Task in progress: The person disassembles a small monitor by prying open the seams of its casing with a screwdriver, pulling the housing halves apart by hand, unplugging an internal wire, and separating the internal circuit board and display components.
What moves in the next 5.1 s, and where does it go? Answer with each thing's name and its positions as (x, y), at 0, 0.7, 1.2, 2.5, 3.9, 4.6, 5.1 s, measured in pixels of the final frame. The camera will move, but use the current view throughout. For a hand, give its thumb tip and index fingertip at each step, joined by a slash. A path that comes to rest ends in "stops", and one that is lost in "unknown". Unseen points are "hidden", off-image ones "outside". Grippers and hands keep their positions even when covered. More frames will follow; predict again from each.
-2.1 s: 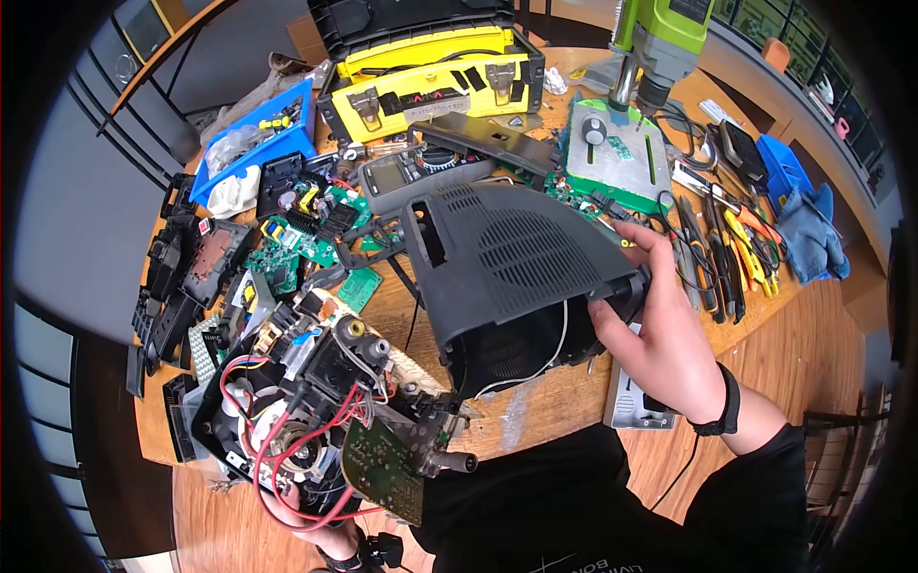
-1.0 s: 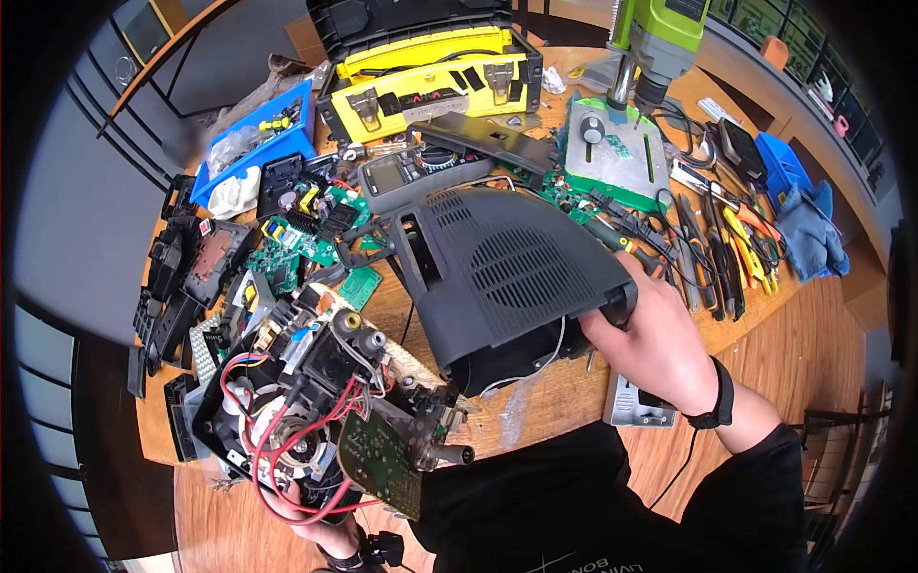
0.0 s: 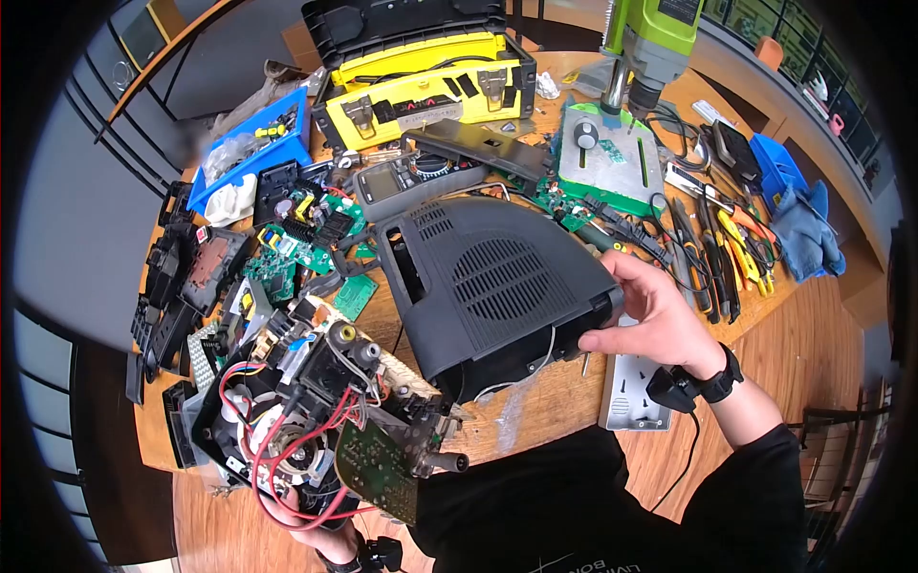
black vented monitor housing: (493, 292) (475, 293) (452, 277) stops
CRT monitor assembly with circuit boards: (318, 414) (322, 408) (324, 387) (319, 410) (372, 441) (364, 438) (376, 445)
left hand: (270, 495)/(279, 468) (277, 497)/(275, 467) (292, 489)/(264, 459) (326, 505)/(262, 475) (333, 512)/(285, 461) (322, 508)/(278, 468) (336, 512)/(279, 461)
right hand: (585, 346)/(585, 296) (591, 349)/(605, 296) (508, 499)/(491, 449) (404, 504)/(424, 338) (509, 499)/(527, 386) (509, 518)/(537, 384) (533, 522)/(578, 396)

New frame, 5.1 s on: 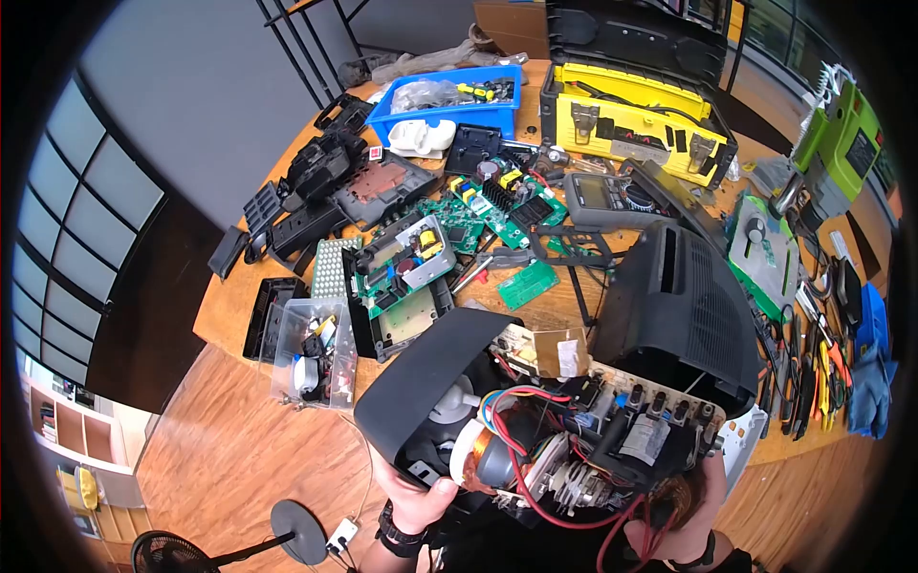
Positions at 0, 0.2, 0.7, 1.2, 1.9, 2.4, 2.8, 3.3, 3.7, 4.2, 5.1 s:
CRT monitor assembly with circuit boards: (531, 425) (532, 424) (528, 419) (532, 390) (525, 395) (525, 397) (530, 392) (534, 394) stops
left hand: (454, 476)/(399, 404) (446, 474)/(397, 407) (447, 469)/(398, 405) (445, 430)/(398, 367) (421, 415)/(393, 344) (425, 424)/(387, 364) (424, 414)/(387, 356) (417, 411)/(382, 345) (416, 410)/(382, 347) (414, 408)/(379, 346) (410, 404)/(376, 334)
right hand: (618, 540)/(707, 442) (622, 541)/(713, 449) (627, 535)/(707, 439) (622, 490)/(683, 389) (622, 489)/(681, 393) (616, 495)/(668, 402) (626, 488)/(666, 386) (604, 512)/(702, 397) (646, 480)/(665, 450) (656, 472)/(683, 420) (647, 480)/(677, 438)

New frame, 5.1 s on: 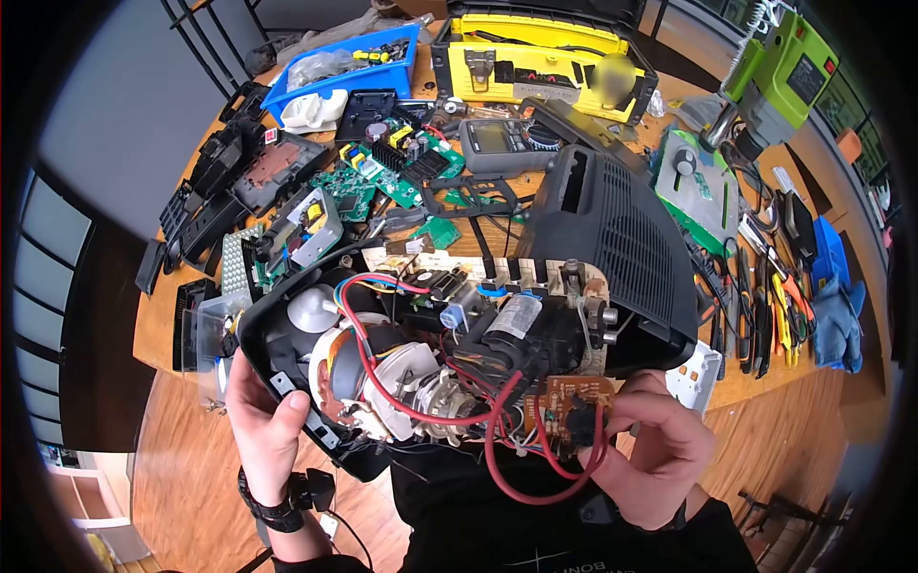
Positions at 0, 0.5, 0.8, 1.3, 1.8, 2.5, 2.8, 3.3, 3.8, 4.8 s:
CRT monitor assembly with circuit boards: (425, 361) (424, 355) (424, 355) (423, 352) (422, 351) (422, 351) (422, 352) (422, 350) (419, 350) (406, 344)
left hand: (306, 391)/(265, 322) (296, 388)/(267, 329) (296, 388)/(270, 328) (292, 377)/(268, 320) (294, 376)/(268, 324) (293, 377)/(267, 322) (299, 379)/(272, 326) (298, 377)/(267, 323) (298, 378)/(267, 326) (290, 383)/(267, 326)
right hand: (573, 453)/(601, 402) (565, 457)/(597, 401) (565, 455)/(596, 401) (568, 433)/(594, 391) (562, 438)/(598, 388) (583, 406)/(624, 342) (591, 408)/(624, 351) (587, 416)/(623, 360) (579, 426)/(614, 372) (540, 457)/(568, 458)

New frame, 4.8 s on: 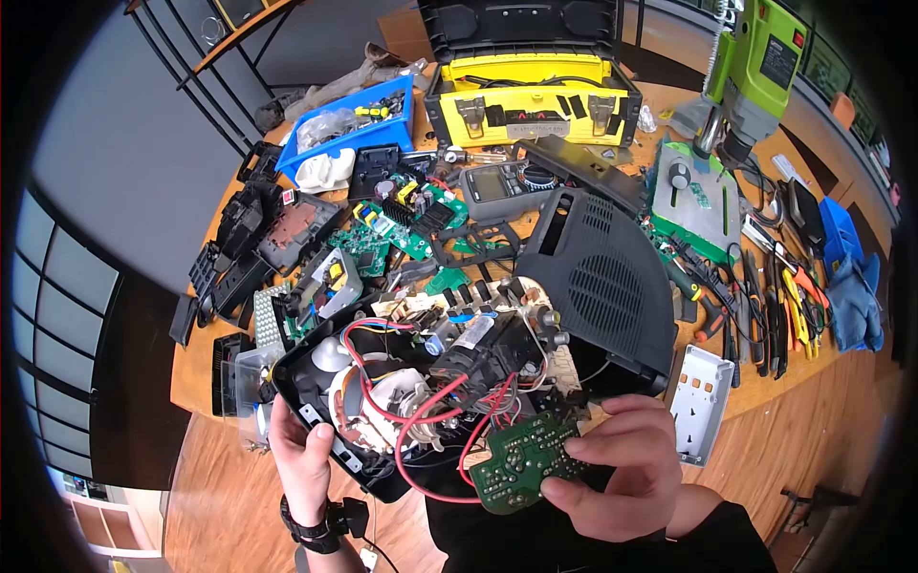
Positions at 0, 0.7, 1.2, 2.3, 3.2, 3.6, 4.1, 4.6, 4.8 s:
CRT monitor assembly with circuit boards: (419, 387) (422, 384) (426, 386) (416, 402) (431, 407) (432, 406) (443, 420) (442, 418) (436, 414)
left hand: (324, 423)/(301, 376) (320, 424)/(294, 379) (323, 425)/(297, 381) (347, 449)/(303, 401) (331, 441)/(296, 391) (330, 447)/(296, 386) (363, 468)/(308, 398) (369, 463)/(324, 420) (365, 458)/(324, 414)
right hand: (536, 477)/(555, 476) (564, 433)/(589, 401) (567, 430)/(589, 400) (569, 477)/(618, 406) (650, 449)/(666, 402) (661, 412)/(689, 319) (555, 529)/(630, 388) (552, 472)/(619, 371) (550, 463)/(607, 366)

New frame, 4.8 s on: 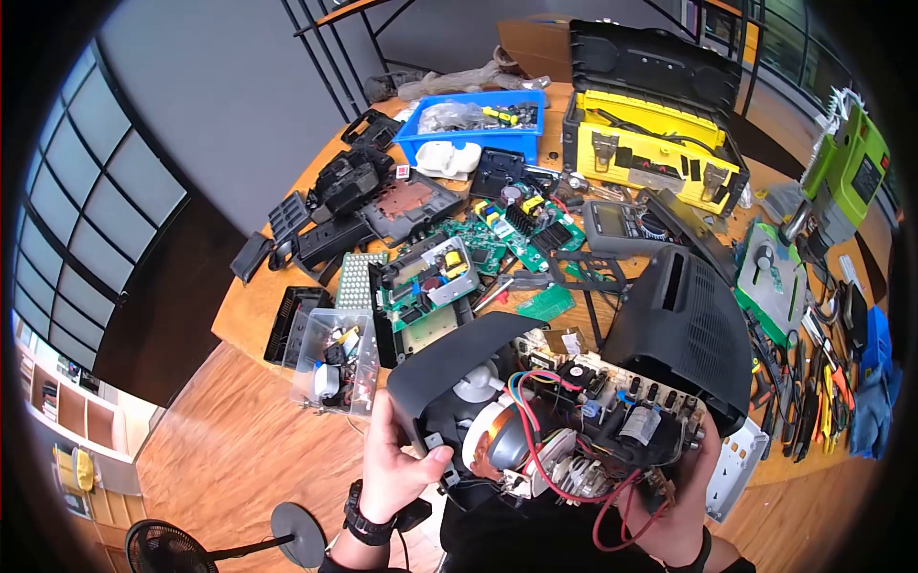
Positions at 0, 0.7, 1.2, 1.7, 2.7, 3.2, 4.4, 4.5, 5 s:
CRT monitor assembly with circuit boards: (542, 418) (530, 415) (532, 414) (528, 417) (533, 404) (534, 401) (529, 393) stops
left hand: (454, 446)/(417, 394) (442, 441)/(405, 366) (442, 442)/(410, 361) (437, 443)/(402, 366) (456, 449)/(408, 360) (451, 431)/(414, 358) (438, 416)/(398, 356) stops
right hand: (621, 483)/(698, 406) (621, 479)/(686, 413) (622, 475)/(684, 400) (611, 490)/(678, 412) (632, 471)/(686, 394) (629, 466)/(691, 387) (606, 478)/(674, 383) (606, 476)/(674, 382) (606, 470)/(677, 381)

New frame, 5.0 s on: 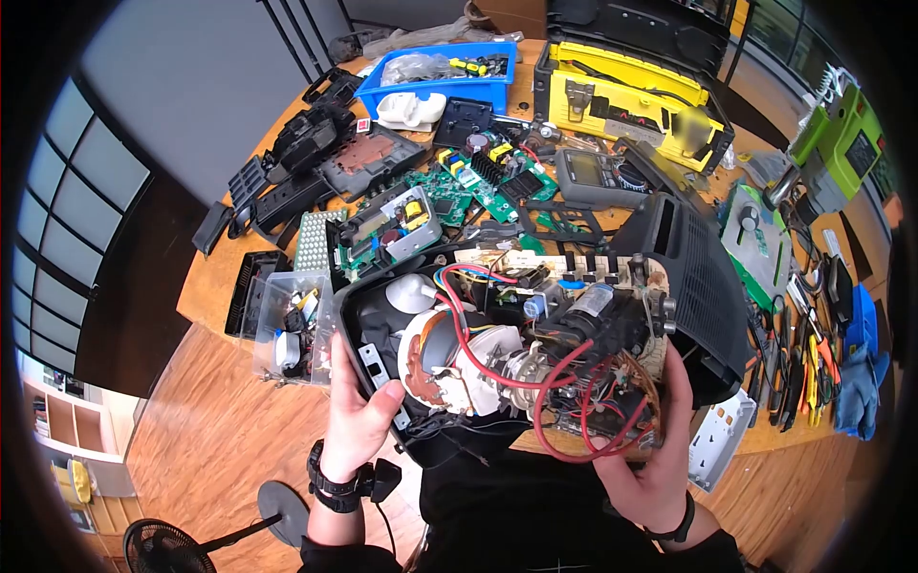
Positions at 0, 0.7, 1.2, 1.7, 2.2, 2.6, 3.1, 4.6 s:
CRT monitor assembly with circuit boards: (498, 354) (499, 353) (501, 364) (505, 371) (500, 375) (502, 379) (519, 391) (518, 383)
left hand: (398, 382)/(352, 319) (395, 383)/(354, 320) (385, 386)/(360, 326) (409, 409)/(357, 321) (408, 414)/(359, 330) (408, 419)/(360, 347) (424, 441)/(369, 356) (428, 433)/(378, 355)
right hand: (590, 441)/(667, 340) (590, 439)/(662, 339) (583, 466)/(646, 359) (582, 464)/(633, 394) (593, 472)/(658, 395) (595, 479)/(675, 417) (626, 469)/(690, 425) (651, 445)/(642, 428)

